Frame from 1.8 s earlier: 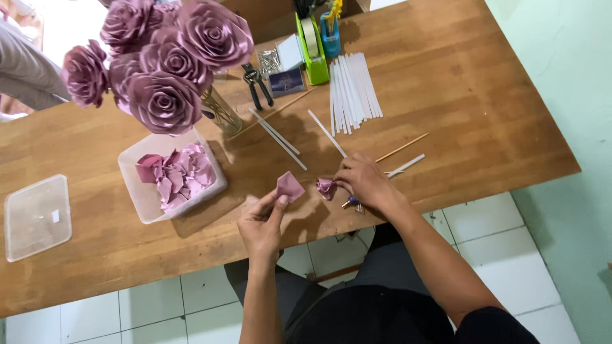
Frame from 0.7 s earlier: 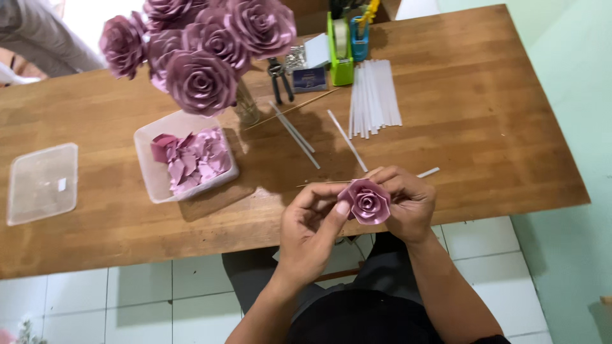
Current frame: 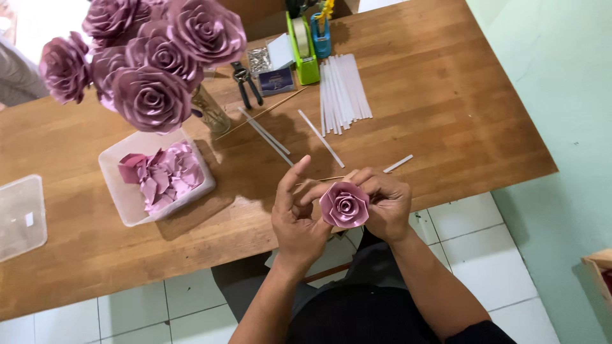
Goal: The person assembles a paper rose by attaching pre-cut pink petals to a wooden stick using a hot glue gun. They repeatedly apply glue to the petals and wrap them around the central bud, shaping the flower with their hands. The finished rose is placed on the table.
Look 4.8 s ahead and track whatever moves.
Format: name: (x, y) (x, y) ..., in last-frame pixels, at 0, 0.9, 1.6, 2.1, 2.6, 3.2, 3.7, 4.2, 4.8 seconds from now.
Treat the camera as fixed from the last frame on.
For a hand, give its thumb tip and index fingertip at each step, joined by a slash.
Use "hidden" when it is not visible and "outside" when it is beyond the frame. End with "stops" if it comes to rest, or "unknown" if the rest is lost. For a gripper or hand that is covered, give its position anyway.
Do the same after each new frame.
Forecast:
pink rose on wooden stick: (344, 204) (379, 214) (384, 205) (340, 183) stops
blue hot glue gun: (372, 189) (372, 189) (372, 189) (372, 189) (371, 195) (371, 198) (376, 180) (359, 167) (361, 175)
left hand: (345, 200)/(305, 156) (383, 202)/(303, 158) (366, 206)/(334, 172) (177, 167)/(168, 162) (185, 196)/(170, 181) (149, 188)/(149, 181) (146, 186)/(143, 183) (317, 201)/(327, 202) (323, 196)/(322, 186)
right hand: (352, 206)/(356, 206) (378, 213)/(384, 207) (383, 199)/(394, 207) (360, 176)/(358, 176) (373, 212)/(383, 197) (379, 216)/(383, 198) (366, 194)/(360, 187) (332, 192)/(337, 176) (327, 195)/(340, 179)

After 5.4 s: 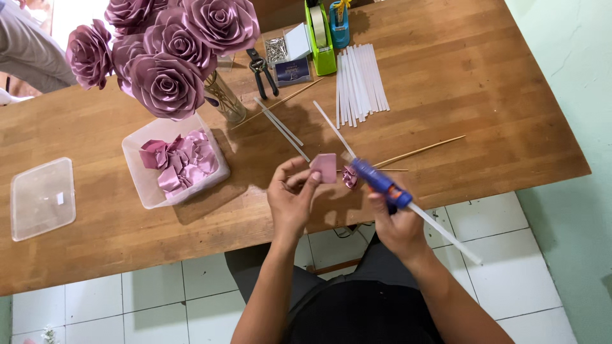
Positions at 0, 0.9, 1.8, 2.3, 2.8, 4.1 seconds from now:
pink rose on wooden stick: (350, 177) (350, 177) (350, 177) (350, 177) (344, 178) (362, 183)
blue hot glue gun: (381, 183) (371, 188) (379, 191) (372, 189) (359, 198) (359, 198)
pink petal: (324, 168) (327, 166) (312, 165) (305, 161) (294, 161) hidden
left hand: (321, 175)/(305, 159) (322, 171)/(318, 159) (303, 172)/(301, 161) (297, 168)/(293, 159) (284, 170)/(279, 162) (345, 218)/(329, 176)
right hand: (374, 193)/(369, 197) (357, 192)/(373, 197) (395, 187)/(401, 201) (388, 170)/(394, 163) (359, 173)/(361, 173) (352, 183)/(367, 182)

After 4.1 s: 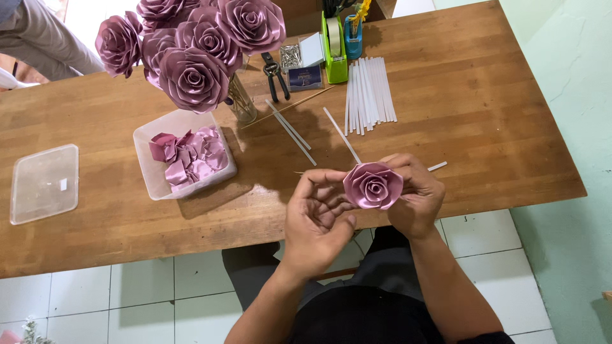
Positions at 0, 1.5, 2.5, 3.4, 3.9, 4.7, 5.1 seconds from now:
pink rose on wooden stick: (373, 186) (353, 214) (347, 151) stops
blue hot glue gun: (380, 194) (380, 194) (380, 194) (380, 194) (384, 192) (387, 187) (359, 202)
pink petal: hidden hidden hidden (329, 211) (316, 199) (318, 175) (325, 171)
left hand: (356, 218)/(343, 177) (373, 232)/(288, 151) (206, 156)/(213, 148) (318, 212)/(321, 194) (310, 208)/(304, 185) (315, 181)/(311, 166) (319, 177)/(317, 163)
right hand: (364, 186)/(378, 186) (358, 226)/(358, 205) (376, 176)/(374, 172) (337, 199)/(334, 191) (397, 205)/(403, 193) (388, 193)/(380, 216) (355, 209)/(367, 211)

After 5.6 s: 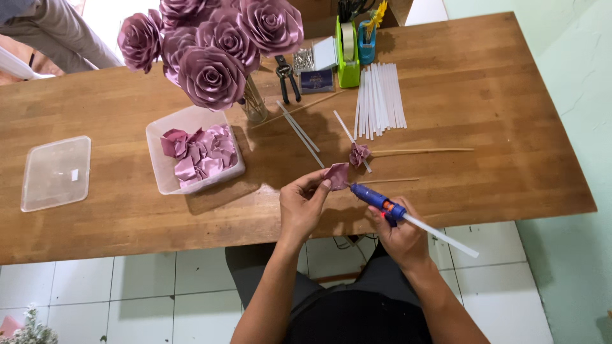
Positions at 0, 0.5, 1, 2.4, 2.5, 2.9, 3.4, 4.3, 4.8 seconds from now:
pink rose on wooden stick: (359, 154) (359, 154) (359, 154) (460, 183) (481, 190) (476, 213) (456, 208) (437, 224) (427, 231)
blue hot glue gun: (379, 203) (386, 193) (394, 183) (385, 193) stops
pink petal: (338, 176) (344, 184) (332, 178) (378, 176) (400, 177) (436, 191) (435, 196) hidden hidden
left hand: (331, 181)/(330, 166) (337, 187)/(339, 172) (324, 183)/(325, 167) (365, 177)/(363, 167) (383, 180)/(383, 175) (421, 193)/(418, 194) (430, 205)/(426, 205) (434, 223)/(406, 156) (420, 222)/(375, 150)
right hand: (369, 211)/(385, 216) (376, 198)/(392, 206) (391, 187)/(397, 204) (465, 172)/(458, 170) (480, 185)/(469, 178) (470, 195)/(459, 199) (448, 199)/(451, 214) (406, 204)/(430, 206) (422, 224)/(423, 222)

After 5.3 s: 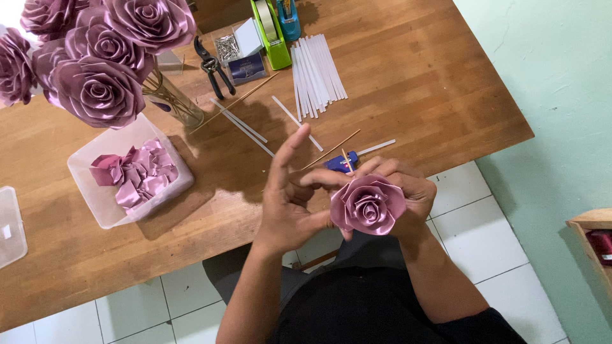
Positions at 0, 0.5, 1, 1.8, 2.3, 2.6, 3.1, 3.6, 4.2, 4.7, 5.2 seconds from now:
pink rose on wooden stick: (368, 204) (364, 205) (356, 203) (334, 150) (319, 131) stops
blue hot glue gun: (342, 163) (342, 163) (342, 163) (342, 163) (342, 163) (342, 163) (342, 163) (342, 163) (342, 163) (329, 169) (335, 156)
pink petal: hidden hidden hidden hidden hidden hidden hidden (282, 212) (291, 178) (275, 179) (272, 171)
left hand: (352, 218)/(306, 129) (349, 257)/(314, 133) (229, 184)/(336, 133) (230, 162)/(220, 137) (157, 167)/(151, 153) (159, 167)/(156, 155) (121, 169)/(130, 165) (270, 201)/(272, 205) (286, 188)/(278, 171) (271, 191)/(266, 179) (270, 176)/(263, 164)
right hand: (371, 204)/(358, 193) (356, 196)/(361, 192) (389, 208)/(353, 187) (351, 141)/(352, 144) (339, 143)/(340, 138) (352, 153)/(351, 147) (327, 155)/(325, 144) (279, 196)/(275, 173) (297, 172)/(300, 156) (347, 184)/(352, 167) (337, 173)/(344, 162)

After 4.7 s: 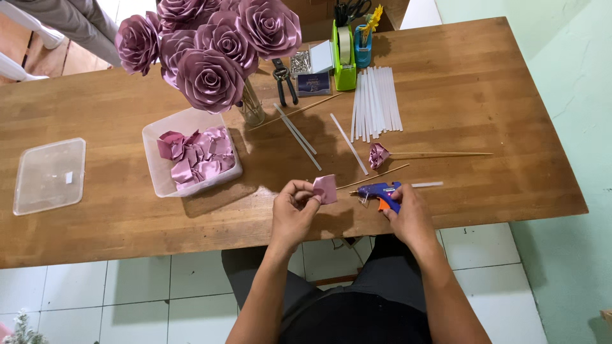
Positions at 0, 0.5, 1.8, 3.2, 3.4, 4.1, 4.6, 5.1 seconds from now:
pink rose on wooden stick: (379, 156) (379, 156) (379, 156) (379, 156) (379, 156) (471, 164) (496, 210) (494, 208)
blue hot glue gun: (382, 193) (394, 182) (371, 204) (380, 192) (387, 198) stops
pink petal: (325, 189) (325, 182) (334, 175) (334, 182) (334, 182) (378, 178) (461, 192) hidden
left hand: (319, 200)/(317, 188) (322, 185)/(317, 173) (327, 177)/(325, 167) (327, 183)/(326, 172) (327, 183)/(325, 172) (368, 183)/(365, 173) (461, 198)/(457, 197) (468, 223)/(459, 189)
right hand: (386, 212)/(395, 197) (381, 198)/(391, 190) (362, 211)/(376, 217) (385, 195)/(394, 199) (396, 186)/(402, 189) (446, 168)/(456, 162) (473, 194)/(476, 201) (478, 200)/(479, 207)

